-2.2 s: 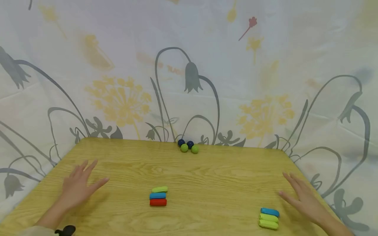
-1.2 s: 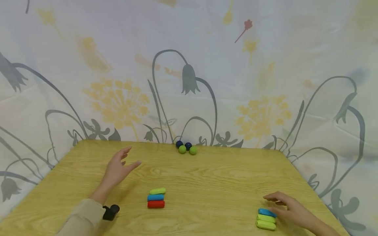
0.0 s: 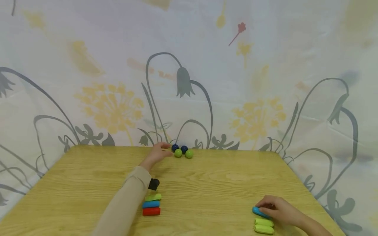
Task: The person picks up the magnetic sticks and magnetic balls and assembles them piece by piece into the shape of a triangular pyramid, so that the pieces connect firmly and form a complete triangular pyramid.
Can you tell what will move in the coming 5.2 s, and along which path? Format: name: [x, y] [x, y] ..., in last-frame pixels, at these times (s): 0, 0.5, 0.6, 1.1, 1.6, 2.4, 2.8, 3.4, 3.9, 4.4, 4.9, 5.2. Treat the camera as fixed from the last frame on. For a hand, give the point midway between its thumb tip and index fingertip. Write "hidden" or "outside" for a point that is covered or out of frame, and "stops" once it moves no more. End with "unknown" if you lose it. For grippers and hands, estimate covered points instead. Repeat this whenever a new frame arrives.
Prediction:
blue magnetic stick: [262, 212] [258, 206] [258, 205] [249, 201] [235, 199] [219, 199] [212, 201] [204, 205] stops
green magnetic ball: [178, 153] [179, 153] [179, 152] [182, 155] [185, 161] [188, 176] [193, 188] [194, 198] stops
left hand: [174, 149] [183, 151] [183, 152] [186, 155] [188, 161] [191, 175] [195, 187] [196, 198] [195, 198] [192, 193] [172, 200] [165, 208]
right hand: [258, 207] [256, 204] [255, 203] [246, 199] [232, 196] [217, 197] [210, 199] [203, 204] [202, 204] [202, 207] stops

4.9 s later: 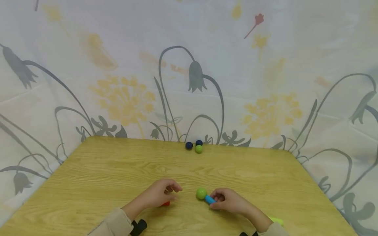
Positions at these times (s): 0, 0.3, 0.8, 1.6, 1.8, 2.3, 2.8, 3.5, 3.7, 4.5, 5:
blue magnetic stick: [211, 201] [211, 200] [211, 201] [211, 201] [211, 201] [211, 202] [209, 203] [202, 200] stops
green magnetic ball: [201, 194] [201, 194] [201, 194] [201, 194] [201, 194] [201, 194] [198, 198] [191, 208] stops
red magnetic stick: [165, 204] [165, 204] [163, 207] [173, 206] [179, 204] [189, 202] [191, 212] [198, 225] stops
left hand: [182, 194] [174, 201] [169, 209] [178, 207] [185, 204] [195, 200] [198, 199] [198, 213] stops
right hand: [210, 202] [211, 202] [211, 202] [210, 203] [210, 202] [210, 202] [209, 203] [204, 197] [208, 193] [208, 175] [206, 166]

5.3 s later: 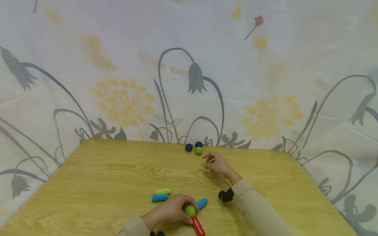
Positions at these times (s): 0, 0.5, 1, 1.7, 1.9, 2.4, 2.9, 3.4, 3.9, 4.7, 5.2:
green magnetic ball: [198, 151] [198, 151] [200, 154] [204, 173] [206, 178] [210, 189] [212, 197] [213, 200] [211, 196] stops
right hand: [206, 162] [203, 154] [202, 155] [203, 174] [204, 178] [207, 189] [211, 198] [214, 199] [233, 198] [265, 207] [272, 217]

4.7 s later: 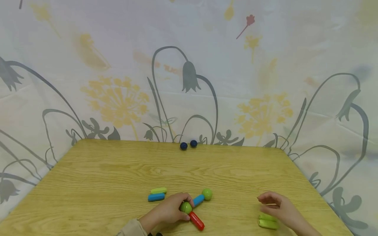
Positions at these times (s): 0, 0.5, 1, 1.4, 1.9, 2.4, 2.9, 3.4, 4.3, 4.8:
blue magnetic stick: [198, 200] [198, 200] [198, 200] [198, 200] [198, 200] [198, 200] [198, 200] [195, 200] [191, 202] [191, 201]
green magnetic ball: [186, 208] [186, 208] [186, 208] [186, 208] [186, 208] [186, 208] [186, 208] [187, 212] [190, 217] [190, 217]
red magnetic stick: [197, 221] [197, 221] [197, 221] [197, 221] [197, 221] [197, 221] [197, 221] [201, 220] [204, 218] [204, 218]
green magnetic ball: [207, 195] [207, 195] [207, 195] [207, 195] [207, 195] [207, 195] [207, 195] [201, 190] [191, 190] [191, 190]
yellow-green magnetic stick: [268, 217] [267, 217] [263, 210] [254, 206] [242, 203] [230, 203] [219, 201] [209, 200] [203, 195] [203, 195]
right hand: [259, 202] [266, 211] [261, 206] [252, 202] [239, 199] [229, 198] [218, 196] [210, 195] [202, 159] [197, 147]

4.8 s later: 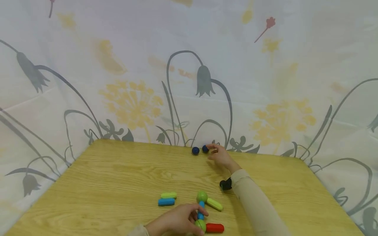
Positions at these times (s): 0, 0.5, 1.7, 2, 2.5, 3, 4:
green magnetic ball: [202, 197] [202, 197] [202, 197] [201, 195] [201, 196] [206, 196] [210, 198]
yellow-green magnetic stick: [214, 204] [214, 204] [215, 204] [214, 202] [215, 203] [217, 205] [217, 211]
dark blue magnetic ball: [206, 149] [210, 161] [230, 220] [231, 225] stops
right hand: [209, 152] [210, 161] [229, 217] [230, 222] [220, 199] [220, 207] [222, 188]

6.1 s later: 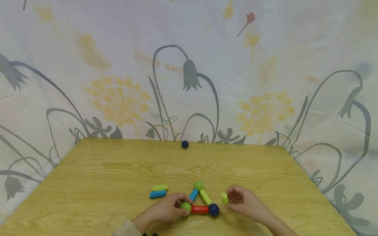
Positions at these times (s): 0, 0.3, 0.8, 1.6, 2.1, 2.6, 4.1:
blue magnetic stick: [194, 195] [194, 195] [194, 195] [194, 195] [194, 195] [191, 198] [189, 207]
green magnetic ball: [186, 208] [186, 208] [186, 208] [186, 208] [186, 208] [185, 212] [197, 221]
green magnetic ball: [198, 186] [198, 186] [198, 186] [198, 186] [198, 186] [196, 188] [181, 195]
yellow-green magnetic stick: [206, 197] [206, 197] [206, 197] [206, 197] [206, 197] [203, 197] [194, 194]
dark blue magnetic ball: [214, 210] [214, 210] [213, 214] [213, 214] [213, 214] [212, 212] [207, 193]
yellow-green magnetic stick: [225, 199] [213, 198] [213, 201] [213, 201] [213, 201] [212, 199] [204, 186]
blue magnetic stick: [158, 194] [158, 194] [157, 194] [157, 194] [157, 199] [176, 197] [199, 205]
left hand: [193, 208] [192, 208] [179, 199] [162, 197] [164, 200] [180, 197] [166, 186]
right hand: [226, 200] [214, 199] [213, 208] [213, 208] [213, 208] [212, 207] [206, 192]

